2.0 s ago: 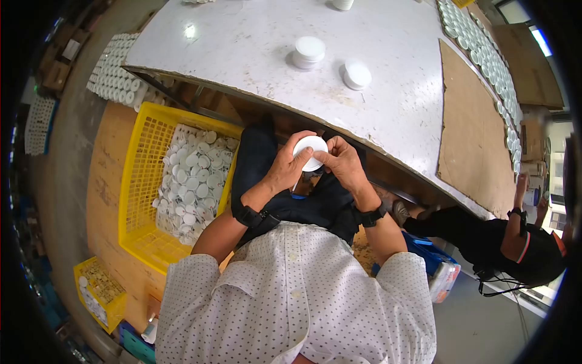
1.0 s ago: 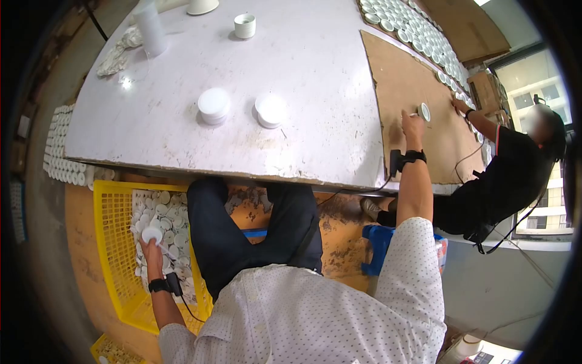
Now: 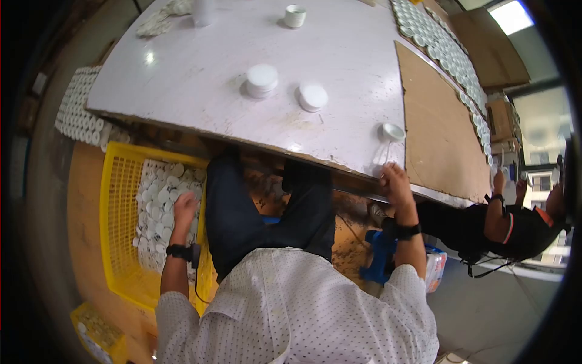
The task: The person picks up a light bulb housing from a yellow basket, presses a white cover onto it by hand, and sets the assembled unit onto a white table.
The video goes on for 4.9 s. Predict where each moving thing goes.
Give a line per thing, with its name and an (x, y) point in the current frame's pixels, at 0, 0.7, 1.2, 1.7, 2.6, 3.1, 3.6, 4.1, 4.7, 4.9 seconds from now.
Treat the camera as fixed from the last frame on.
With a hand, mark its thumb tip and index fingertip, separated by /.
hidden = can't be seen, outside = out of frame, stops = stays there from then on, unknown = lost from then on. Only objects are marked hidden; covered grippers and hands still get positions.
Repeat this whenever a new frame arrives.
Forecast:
white round lamp housing with wire: (393, 132) (254, 176) (242, 187) (264, 181) (285, 180) (285, 182) (285, 184) (175, 190) hidden hidden
white disc cover: hidden hidden (316, 93) (336, 113) (285, 175) (284, 178) (279, 181) (173, 190) hidden hidden
left hand: (196, 202)/(193, 194) (271, 187)/(257, 163) (259, 197)/(246, 175) (278, 196)/(268, 169) (289, 181)/(286, 161) (283, 178)/(285, 161) (279, 178)/(280, 163) (172, 184)/(171, 184) (158, 236)/(154, 231) (159, 232)/(156, 227)
right hand: (384, 164)/(384, 170) (297, 188)/(302, 179) (318, 85)/(324, 82) (348, 114)/(343, 116) (303, 195)/(294, 180) (296, 197)/(290, 183) (294, 199)/(290, 186) (381, 155)/(386, 145) (431, 120)/(432, 116) (430, 118)/(430, 117)

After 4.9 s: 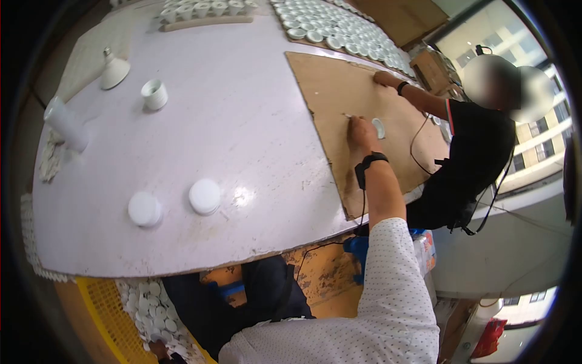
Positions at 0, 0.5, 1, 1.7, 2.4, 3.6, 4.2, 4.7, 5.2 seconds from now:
white round lamp housing with wire: (377, 128) (362, 141) (343, 195) (259, 263) (198, 308) (199, 318) (214, 310) (216, 313) (217, 315)
white disc cover: hidden hidden hidden hidden (205, 190) (239, 203) (241, 272) (216, 301) (217, 302)
left hand: (159, 341)/(154, 336) (171, 344)/(165, 335) (165, 346)/(161, 341) (242, 304)/(224, 280) (217, 308)/(193, 292) (219, 316)/(195, 297) (234, 311)/(208, 283) (221, 306)/(208, 284) (220, 306)/(208, 287)
right hand: (355, 125)/(355, 122) (344, 160)/(342, 156) (334, 225)/(330, 216) (275, 298)/(269, 294) (216, 195)/(229, 180) (249, 204)/(247, 200) (251, 275)/(245, 268) (245, 303)/(226, 306) (237, 309)/(227, 308)

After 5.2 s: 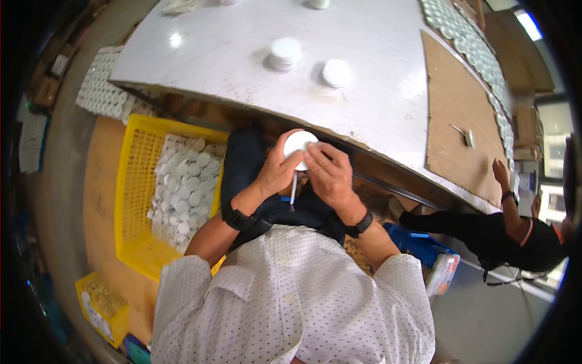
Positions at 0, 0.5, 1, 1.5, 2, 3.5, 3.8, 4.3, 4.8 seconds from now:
white round lamp housing with wire: (301, 150) (238, 145) hidden hidden hidden hidden hidden hidden hidden
white round lamp housing with wire: (469, 138) (469, 138) (473, 138) (435, 128) (401, 129) (270, 148) (277, 145) (289, 141) (304, 140)
white disc cover: (301, 148) (237, 145) hidden hidden hidden hidden hidden hidden hidden
white disc cover: hidden hidden hidden hidden hidden (340, 75) (344, 77) (346, 109) (309, 143)
left hand: (302, 152)/(301, 133) (236, 137)/(239, 130) (176, 193)/(171, 188) (163, 213)/(160, 210) (180, 186)/(178, 181) (282, 164)/(268, 137) unknown
right hand: (310, 169)/(308, 156) (402, 130)/(404, 118) (454, 132)/(452, 129) (418, 157)/(418, 146) (396, 172)/(392, 159) (346, 77)/(350, 92) (357, 79)/(357, 90) (354, 111)/(354, 108) (327, 160)/(319, 145)

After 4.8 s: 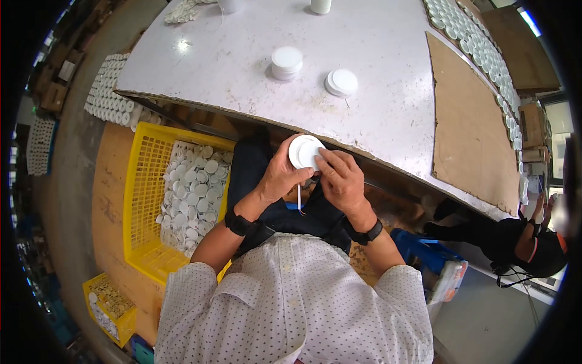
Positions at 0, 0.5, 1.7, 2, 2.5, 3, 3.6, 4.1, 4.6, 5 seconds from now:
white round lamp housing with wire: (304, 153) (300, 156) (177, 197) hidden hidden hidden hidden hidden hidden hidden
white round lamp housing with wire: hidden hidden (491, 107) (491, 107) (491, 107) (489, 100) (472, 132) (326, 156) (282, 167) (268, 173)
left hand: (311, 167)/(305, 137) (301, 159)/(300, 139) (178, 198)/(175, 191) (167, 212)/(163, 206) (196, 217)/(196, 211) (204, 205)/(205, 204) (318, 164)/(322, 156) (340, 173)/(329, 150) (304, 181)/(291, 157) (292, 189)/(279, 161)
right hand: (330, 171)/(321, 156) (314, 179)/(308, 161) (434, 147)/(441, 139) (453, 151)/(457, 148) (484, 140)/(487, 140) (483, 133)/(484, 137) (443, 158)/(441, 163) (336, 219)/(338, 220) (358, 89)/(367, 92) (353, 77)/(357, 84)

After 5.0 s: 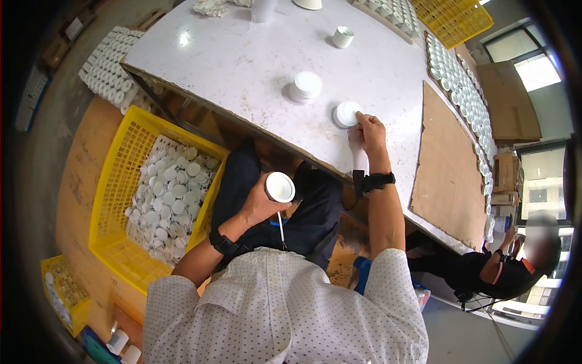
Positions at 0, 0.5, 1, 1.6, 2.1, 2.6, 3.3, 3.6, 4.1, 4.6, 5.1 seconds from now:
white round lamp housing with wire: (280, 187) (291, 184) (315, 182) (316, 185) (316, 191) (198, 167) (140, 208) hidden hidden hidden hidden
white round lamp housing with wire: hidden hidden hidden hidden (463, 179) (463, 179) (463, 178) (460, 171) (426, 173) (344, 166) (286, 172)
white disc cover: (349, 113) (364, 135) (349, 165) (308, 182) (308, 188) (198, 167) hidden hidden hidden hidden hidden
left hand: (289, 205)/(280, 177) (296, 203)/(288, 170) (312, 200)/(309, 167) (314, 196)/(311, 166) (306, 196)/(311, 170) (196, 158)/(198, 154) (140, 205)/(138, 199) (148, 209)/(148, 203) (159, 210)/(157, 206) (306, 189)/(305, 168) (294, 187)/(289, 163)
right hand: (359, 113)/(360, 120) (372, 140)/(372, 141) (353, 164)/(354, 169) (312, 182)/(319, 183) (309, 186)/(318, 191) (432, 162)/(427, 160) (450, 159)/(451, 160) (444, 162)/(445, 161) (413, 183)/(414, 177) (328, 215)/(324, 204) (340, 166)/(343, 159)

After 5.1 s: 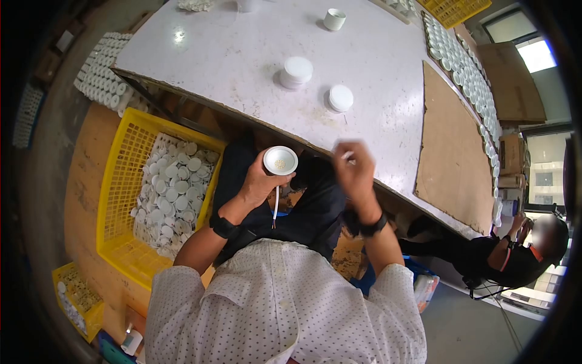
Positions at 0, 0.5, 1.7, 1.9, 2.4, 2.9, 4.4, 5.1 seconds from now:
white round lamp housing with wire: (280, 161) (273, 172) (303, 164) (301, 165) (303, 168) (309, 168) (195, 169) hidden
white round lamp housing with wire: hidden hidden hidden hidden (463, 156) (463, 156) (463, 156) (435, 142)
white disc cover: (341, 96) (344, 99) (303, 164) (301, 164) (303, 166) (307, 167) (191, 171) hidden
left hand: (291, 176)/(284, 152) (282, 186)/(277, 164) (305, 172)/(299, 147) (303, 170)/(299, 148) (301, 164)/(304, 150) (305, 163)/(308, 151) (194, 174)/(186, 163) (157, 213)/(154, 208)
right hand: (336, 152)/(339, 145) (352, 97)/(357, 104) (307, 162)/(314, 164) (305, 163)/(313, 165) (308, 163)/(316, 166) (314, 163)/(320, 167) (451, 148)/(449, 143) (422, 170)/(422, 162)

